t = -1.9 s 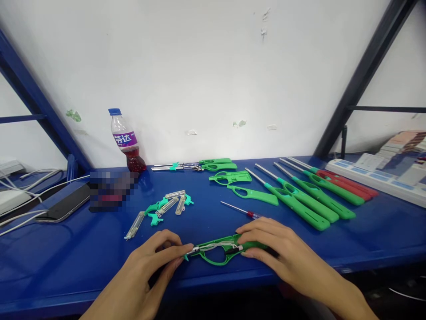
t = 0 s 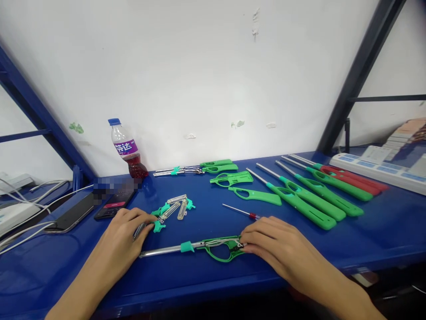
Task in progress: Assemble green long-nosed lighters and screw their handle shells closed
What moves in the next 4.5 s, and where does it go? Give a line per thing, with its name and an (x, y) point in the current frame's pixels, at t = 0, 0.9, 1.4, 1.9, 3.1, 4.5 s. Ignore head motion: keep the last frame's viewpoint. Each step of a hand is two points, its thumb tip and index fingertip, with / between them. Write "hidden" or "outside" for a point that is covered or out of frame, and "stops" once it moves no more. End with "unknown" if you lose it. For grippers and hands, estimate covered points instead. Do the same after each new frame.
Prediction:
teal plastic trigger piece: (158, 227) (156, 230) (179, 235) (206, 245) (222, 258) (230, 250)
left hand: (154, 222)/(158, 222) (152, 227)/(156, 224) (168, 239)/(180, 226) (184, 248)/(206, 240) (207, 257)/(218, 248) (216, 250)/(225, 248)

